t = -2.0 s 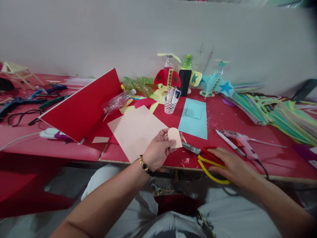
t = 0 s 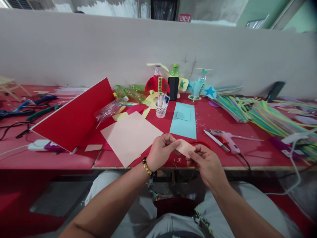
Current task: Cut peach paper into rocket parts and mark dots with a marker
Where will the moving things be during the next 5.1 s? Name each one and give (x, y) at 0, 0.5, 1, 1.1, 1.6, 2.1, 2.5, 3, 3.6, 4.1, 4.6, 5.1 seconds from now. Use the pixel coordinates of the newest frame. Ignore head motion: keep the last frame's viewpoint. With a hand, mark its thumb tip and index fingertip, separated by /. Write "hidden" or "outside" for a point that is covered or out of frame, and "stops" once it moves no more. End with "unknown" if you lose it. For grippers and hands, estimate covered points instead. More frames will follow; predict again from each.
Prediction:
scissors with red and yellow handles: (196, 145) (196, 145) (196, 145) (196, 145) (184, 146) (185, 146) (190, 149) stops
small rounded peach paper piece: (186, 148) (189, 143) (189, 112) (187, 111) (184, 112) stops
large peach paper sheet: (131, 136) (131, 136) (131, 136) (131, 136) (131, 136) (131, 136) (131, 137) (122, 118) (119, 122) (137, 133) stops
short peach paper strip: hidden hidden hidden hidden hidden hidden hidden (132, 155) (155, 160) (181, 193) (196, 176) (200, 148)
left hand: (181, 141)/(175, 147) (176, 138)/(174, 143) (184, 158)/(182, 164) (183, 157)/(181, 163) (172, 150)/(174, 153) (137, 168)/(138, 156) (125, 168)/(129, 166) (72, 136)/(75, 136) (104, 156)/(108, 151) (175, 189)/(178, 183) (189, 176)/(184, 162) (193, 150)/(185, 157)
right hand: (189, 150)/(192, 154) (194, 146)/(199, 149) (192, 112)/(192, 114) (191, 110)/(190, 111) (189, 146)/(192, 146) (189, 152)/(192, 147) (192, 156)/(195, 149) (163, 168)/(161, 156) (167, 170)/(160, 169) (188, 189)/(183, 190) (203, 171)/(200, 171) (211, 142)/(212, 147)

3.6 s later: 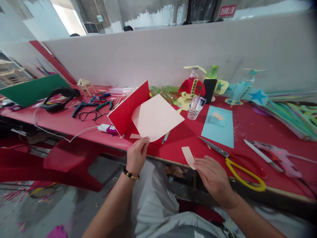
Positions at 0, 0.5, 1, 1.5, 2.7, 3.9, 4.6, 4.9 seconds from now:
large peach paper sheet: (157, 118) (173, 130) stops
short peach paper strip: (189, 157) (220, 192) (238, 181) (244, 156) (239, 157) (233, 154) (224, 150) (220, 150)
left hand: (146, 144)/(149, 140) (212, 188)/(215, 184) (231, 180)/(224, 166) (237, 156)/(225, 161) (231, 156)/(217, 155) (216, 143)/(211, 146) (214, 149)/(211, 151) (205, 149)/(206, 149)
right hand: (199, 169)/(192, 167) (227, 192)/(221, 191) (247, 180)/(242, 180) (260, 153)/(261, 159) (257, 156)/(255, 158) (253, 158)/(253, 159) (250, 157)/(248, 158) (241, 165)/(240, 159)

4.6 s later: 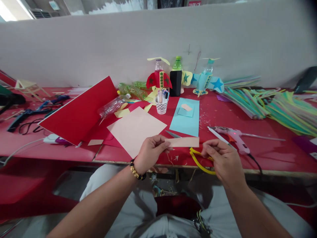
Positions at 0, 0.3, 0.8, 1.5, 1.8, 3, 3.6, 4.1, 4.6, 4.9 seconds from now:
scissors with red and yellow handles: (191, 148) (191, 146) (192, 146) (227, 132) (234, 136) (197, 147) stops
large peach paper sheet: (137, 130) (137, 130) (137, 130) (137, 130) (137, 130) (143, 141) (141, 144) (135, 151) (113, 104) (99, 125)
short peach paper strip: (182, 142) (179, 144) (174, 149) (177, 120) (186, 104) (187, 111) stops
long wide peach paper strip: (96, 142) (96, 142) (96, 142) (96, 142) (96, 142) (96, 142) (95, 143) (93, 143) (69, 150) (20, 161)
left hand: (171, 143)/(170, 146) (164, 145)/(164, 145) (158, 144)/(164, 146) (167, 122)/(171, 121) (184, 104)/(185, 104) (132, 166)/(140, 163) (103, 153)/(106, 149) (86, 149)/(92, 147) (25, 172)/(27, 169) outside
right hand: (205, 145)/(204, 146) (200, 154)/(200, 148) (204, 157)/(200, 147) (228, 148)/(224, 149) (239, 149)/(224, 163) (201, 158)/(208, 153) (179, 168)/(179, 150) (161, 165)/(158, 162) (143, 120)/(137, 109) (126, 134)/(115, 131)

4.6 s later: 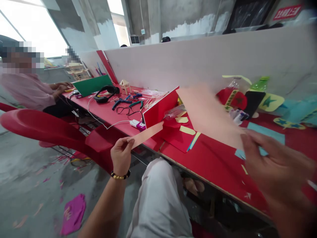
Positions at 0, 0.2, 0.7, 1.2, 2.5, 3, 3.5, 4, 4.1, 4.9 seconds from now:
large peach paper sheet: (211, 116) (182, 127) (177, 139) (182, 130) (185, 133) stops
long wide peach paper strip: (146, 135) (126, 131) (131, 131) hidden (237, 184) (234, 188) (236, 187) (235, 188) (236, 188) (280, 201)
left hand: (133, 141)/(132, 139) (112, 139)/(107, 139) (115, 140)/(109, 139) unknown
right hand: (243, 140)/(244, 129) (205, 143)/(195, 136) (197, 149)/(188, 145) (190, 143)/(185, 139) (279, 215)/(278, 196) (270, 213)/(265, 203) (275, 215)/(269, 205) (278, 214)/(269, 205) (277, 214)/(268, 204) (284, 220)/(272, 207)

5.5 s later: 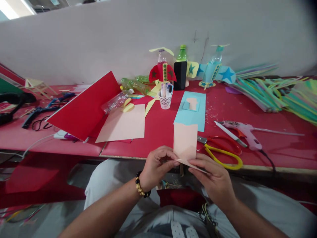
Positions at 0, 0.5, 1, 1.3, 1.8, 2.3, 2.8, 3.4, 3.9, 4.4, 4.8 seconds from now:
long wide peach paper strip: (186, 144) (183, 147) (184, 150) (184, 150) (183, 152) (187, 159) (189, 167) (189, 167) (191, 167) (188, 167) (185, 176)
left hand: (181, 163)/(179, 162) (180, 165)/(174, 165) (180, 164)/(171, 168) (179, 164)/(170, 168) (179, 162)/(169, 168) (182, 168)/(175, 159) (185, 176)/(174, 173) (175, 161)/(172, 161) (173, 165)/(172, 164) (178, 168)/(172, 160) (181, 176)/(179, 171)
right hand: (192, 169)/(189, 163) (191, 166)/(189, 162) (190, 165)/(193, 171) (189, 164)/(194, 171) (188, 163)/(195, 150) (186, 167)/(184, 161) (191, 166)/(189, 161) (194, 164)/(194, 159) (197, 167)/(201, 170) (202, 168)/(200, 168) (187, 175)/(184, 172)

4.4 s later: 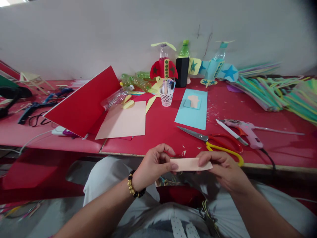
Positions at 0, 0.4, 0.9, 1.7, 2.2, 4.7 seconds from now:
scissors with red and yellow handles: (206, 138) (206, 138) (206, 138) (205, 139) (228, 153) (192, 174)
long wide peach paper strip: (191, 165) (187, 173) (187, 177) (177, 142) (165, 124) (175, 132)
left hand: (180, 166)/(174, 157) (183, 174)/(181, 168) (182, 174)/(182, 182) (169, 147)/(165, 153) (171, 137)/(166, 142) (178, 147)/(173, 150)
right hand: (204, 165)/(203, 166) (189, 173)/(185, 169) (191, 174)/(192, 181) (221, 148)/(216, 138) (225, 170)/(213, 160) (202, 198)/(193, 190)

